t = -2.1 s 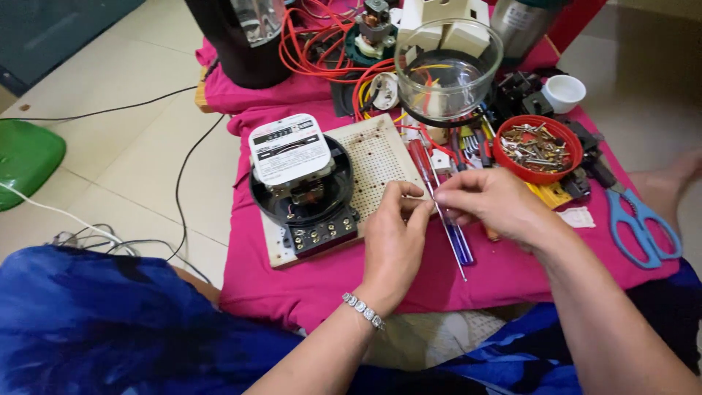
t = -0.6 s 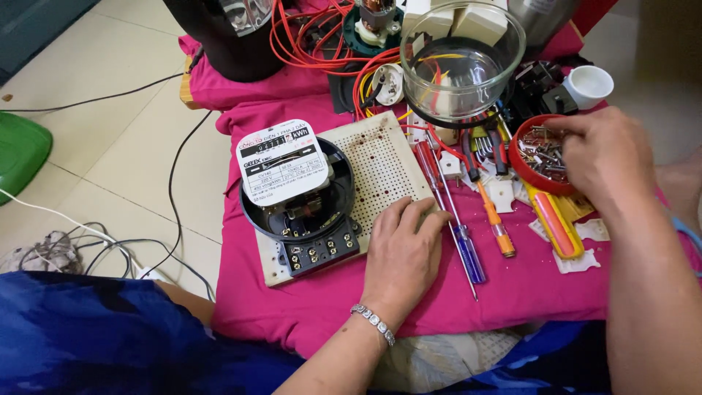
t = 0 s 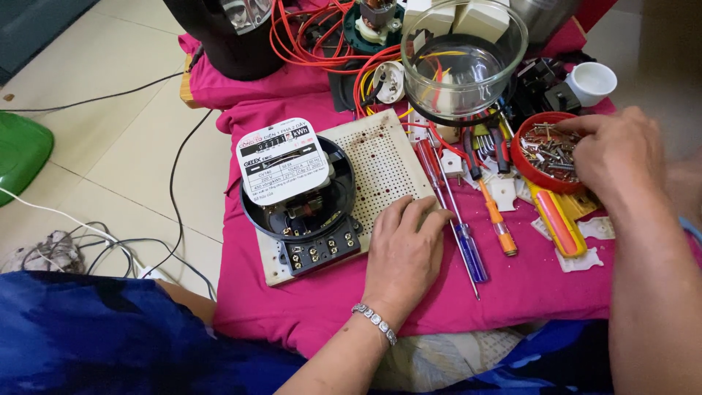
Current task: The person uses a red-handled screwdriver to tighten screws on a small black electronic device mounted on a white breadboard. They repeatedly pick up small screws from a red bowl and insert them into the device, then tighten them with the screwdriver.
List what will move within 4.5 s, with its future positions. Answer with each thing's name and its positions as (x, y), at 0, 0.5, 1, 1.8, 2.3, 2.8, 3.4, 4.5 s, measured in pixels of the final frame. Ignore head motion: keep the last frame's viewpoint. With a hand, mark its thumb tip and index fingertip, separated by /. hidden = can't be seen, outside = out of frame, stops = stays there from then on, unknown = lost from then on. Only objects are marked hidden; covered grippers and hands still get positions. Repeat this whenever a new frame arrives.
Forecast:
small metal screw: hidden hidden hidden (540, 123) (558, 112) (466, 160) (418, 200) (424, 195)
left hand: (438, 235)/(448, 213) (438, 233)/(447, 212) (438, 236)/(447, 213) (437, 234)/(446, 213) (438, 236)/(448, 216) (429, 234)/(428, 212) (408, 208)/(412, 193) (417, 209)/(412, 187)
right hand: (605, 147)/(569, 126) (600, 133)/(582, 121) (549, 125)/(558, 122) (554, 129)/(556, 123) (579, 118)/(567, 100) (481, 166)/(468, 143) (428, 195)/(424, 183) (431, 198)/(424, 181)

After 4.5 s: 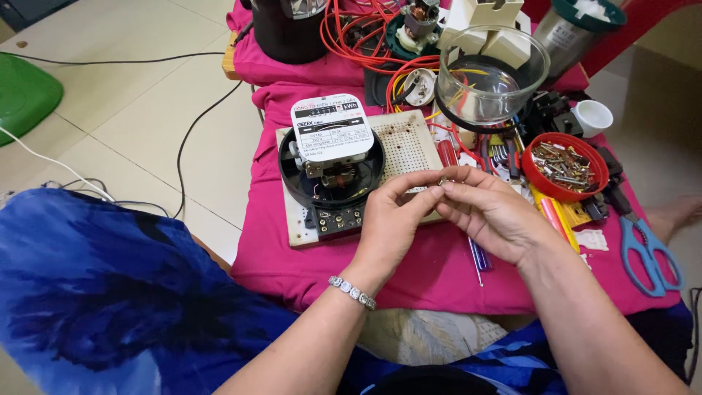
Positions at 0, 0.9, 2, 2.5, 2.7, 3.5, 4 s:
left hand: (437, 192)/(435, 173) (448, 225)/(449, 195) stops
right hand: (448, 188)/(443, 173) (575, 155)/(584, 150) (613, 171)/(583, 158) (606, 173)/(581, 156) (605, 174)/(577, 154) (608, 176)/(582, 165) (575, 161)/(581, 160)

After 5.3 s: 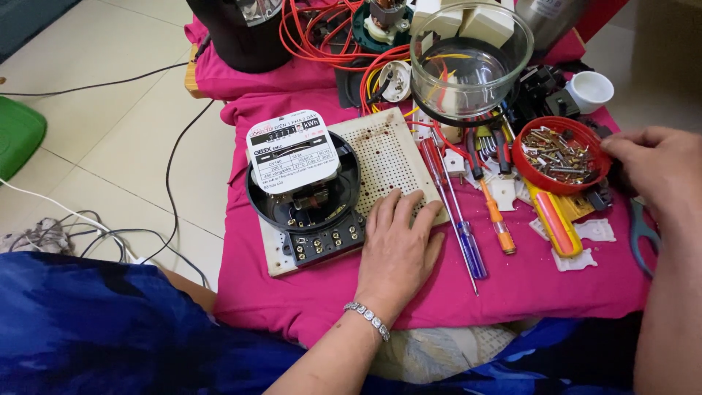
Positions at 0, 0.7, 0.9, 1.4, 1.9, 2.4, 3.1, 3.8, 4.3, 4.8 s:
long silver screw: hidden hidden hidden hidden (578, 163) (582, 160) (575, 156) (583, 149) (581, 151) (563, 163)
right hand: (612, 146)/(613, 143) (606, 153)/(611, 154) (611, 146)/(617, 153) (605, 147)/(607, 154) (592, 164)/(595, 166) (601, 158)/(605, 161) (590, 160)/(592, 166) (600, 151)/(603, 152) (601, 156)/(598, 150) (572, 162)/(588, 161)

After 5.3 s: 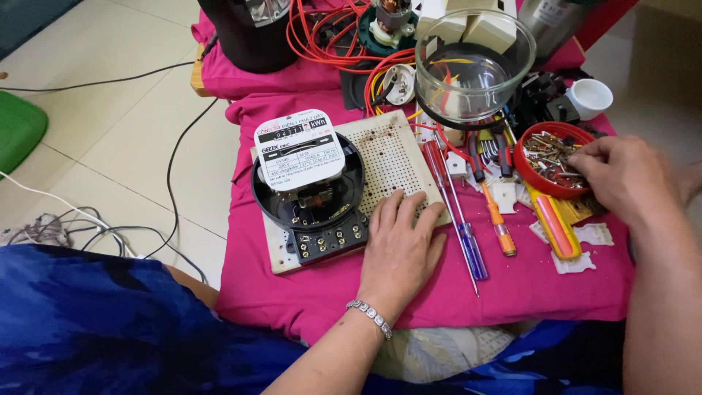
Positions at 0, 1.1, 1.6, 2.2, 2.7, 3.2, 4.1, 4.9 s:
long silver screw: (566, 160) (389, 200) hidden hidden hidden hidden hidden hidden
left hand: (438, 237)/(437, 206) (391, 212)/(382, 194) (272, 233)/(265, 224) (281, 242)/(278, 230) (287, 247)/(287, 234) (287, 251)/(284, 230) (284, 248)/(285, 246) (282, 251)/(282, 251)
right hand: (578, 160)/(587, 161) (394, 207)/(400, 181) (402, 197)/(403, 187) (401, 210)/(397, 201) (409, 208)/(405, 201) (370, 217)/(365, 206) (285, 238)/(294, 237) (278, 232)/(285, 240)

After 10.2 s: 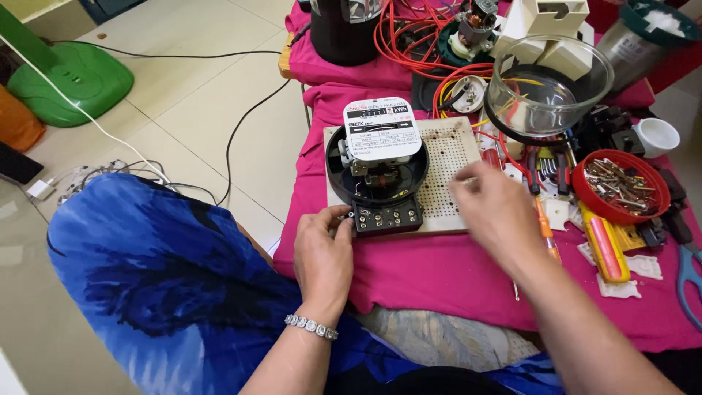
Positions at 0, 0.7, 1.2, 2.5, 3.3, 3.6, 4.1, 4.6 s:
red-handled screwdriver: (491, 159) (491, 159) (491, 159) (436, 118) (372, 146) stops
purple-handled screwdriver: hidden (505, 221) (520, 194) (529, 219) stops
right hand: (453, 188)/(455, 182) (494, 204)/(501, 210) (513, 194)/(520, 194) (417, 133)/(424, 116) (359, 161)/(362, 150) (357, 162)/(361, 152) (354, 164)/(359, 157) (353, 165)/(360, 158)

